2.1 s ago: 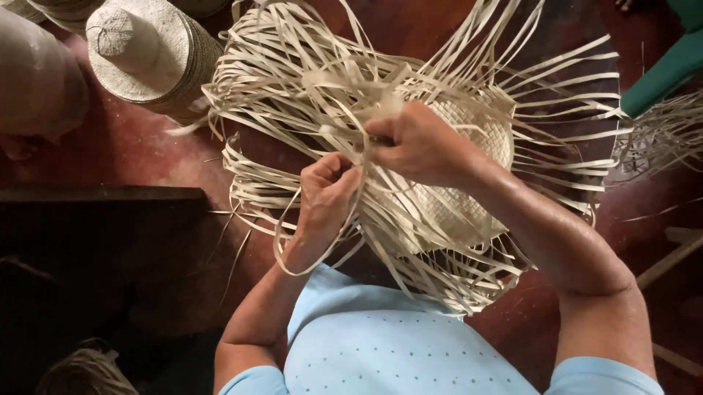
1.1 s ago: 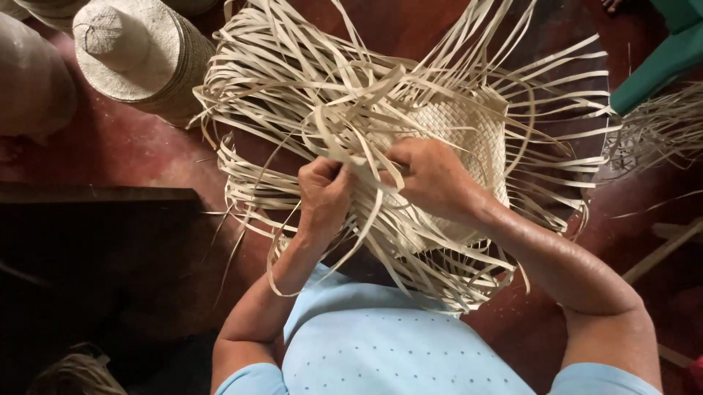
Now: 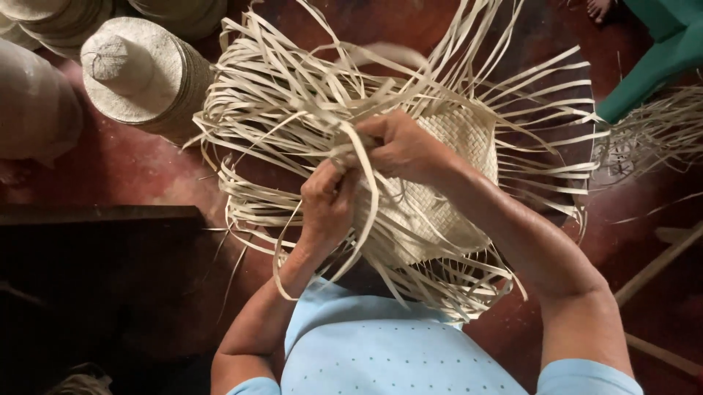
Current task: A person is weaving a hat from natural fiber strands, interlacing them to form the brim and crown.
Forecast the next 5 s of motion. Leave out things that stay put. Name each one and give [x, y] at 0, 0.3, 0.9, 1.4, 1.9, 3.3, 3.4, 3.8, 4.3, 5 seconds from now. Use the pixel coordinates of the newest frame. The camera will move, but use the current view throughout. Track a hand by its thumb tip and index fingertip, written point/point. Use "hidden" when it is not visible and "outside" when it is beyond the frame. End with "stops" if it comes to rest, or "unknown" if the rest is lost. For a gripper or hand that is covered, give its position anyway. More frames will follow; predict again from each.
partly woven straw hat with loose strands: [389, 171] [390, 171] [391, 171] [392, 170] [391, 169] [389, 169] [389, 169] [396, 169] [401, 171] [404, 171]
left hand: [357, 165]/[356, 179] [359, 170]/[362, 178] [366, 167]/[368, 179] [364, 165]/[365, 180] [358, 166]/[359, 182] [357, 157]/[349, 181] [355, 156]/[356, 178] [370, 158]/[370, 162] [376, 151]/[375, 161] [389, 160]/[382, 169]
right hand: [347, 167]/[345, 166] [362, 204]/[367, 198] [373, 192]/[396, 192] [374, 180]/[386, 186] [380, 181]/[384, 193] [353, 158]/[368, 155] [365, 175]/[379, 179] [509, 143]/[530, 113] [410, 277]/[379, 255] [404, 197]/[404, 185]

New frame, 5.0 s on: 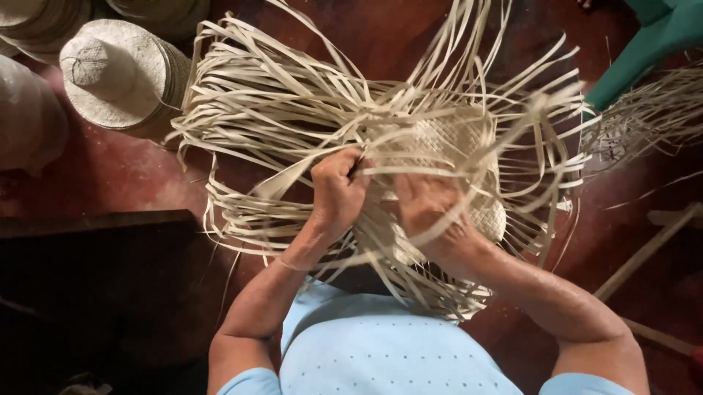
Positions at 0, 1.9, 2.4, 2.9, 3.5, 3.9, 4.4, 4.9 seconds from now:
left hand: [375, 160]/[368, 170] [138, 79]/[167, 74] [303, 198]/[302, 203] [352, 175]/[343, 201] [342, 158]/[337, 160] [353, 159]/[336, 167] [311, 183]/[309, 190] [40, 340]/[10, 309]
right hand: [393, 197]/[393, 185] [567, 146]/[561, 98] [508, 202]/[481, 218] [483, 157]/[473, 141] [360, 175]/[342, 162] [353, 165]/[343, 163] [352, 163]/[345, 161] [349, 166]/[341, 170]

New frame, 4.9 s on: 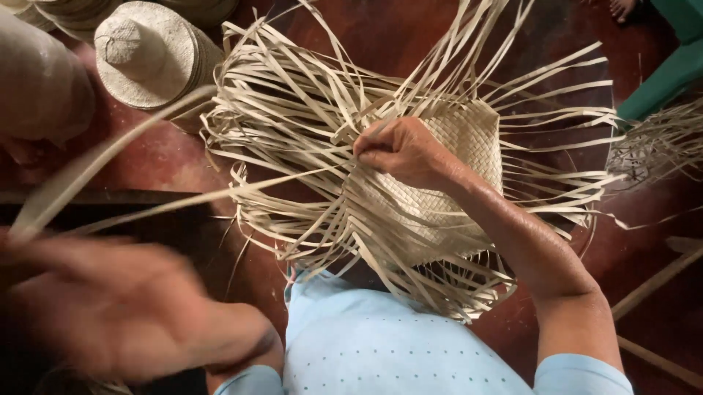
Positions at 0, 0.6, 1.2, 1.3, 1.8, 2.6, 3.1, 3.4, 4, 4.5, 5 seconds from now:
left hand: [58, 293]/[34, 260] [347, 181]/[323, 174] [345, 190]/[343, 196] [343, 190]/[340, 200] [336, 179]/[328, 185] [353, 175]/[355, 180] [350, 175]/[352, 176] [349, 177]/[352, 176] [354, 178]/[351, 183] [349, 169]/[345, 188] [353, 166]/[353, 182]
right hand: [363, 159]/[354, 162] [371, 189]/[389, 199] [370, 184]/[370, 182] [355, 180]/[350, 172] [329, 169]/[324, 175] [349, 215]/[359, 216] [364, 200]/[382, 199] [371, 190]/[374, 203] [350, 165]/[356, 176] [362, 192]/[378, 196] [377, 192]/[395, 189]

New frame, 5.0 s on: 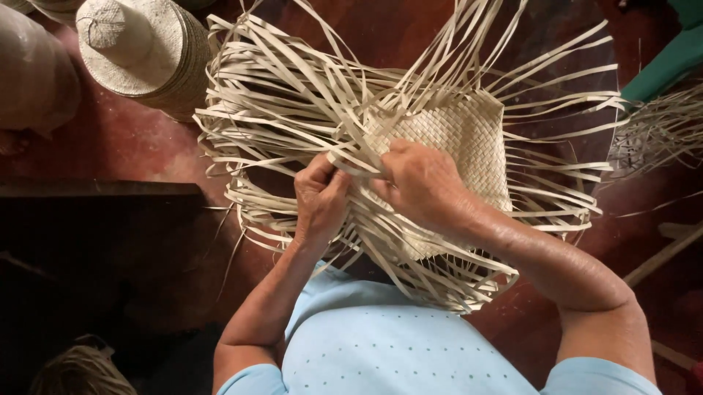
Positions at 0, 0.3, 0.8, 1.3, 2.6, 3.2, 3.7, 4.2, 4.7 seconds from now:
left hand: [353, 160]/[353, 176] [356, 154]/[356, 171] [365, 163]/[353, 176] [352, 158]/[344, 178] [361, 153]/[360, 172] [364, 156]/[360, 169] [362, 146]/[358, 172] [354, 148]/[357, 153] [361, 147]/[365, 162]
right hand: [378, 186]/[396, 183] [375, 175]/[381, 181] [353, 156]/[357, 163] [349, 149]/[353, 153] [394, 166]/[410, 169] [379, 151]/[390, 169] [371, 158]/[391, 163] [356, 133]/[362, 142] [358, 143]/[367, 141]

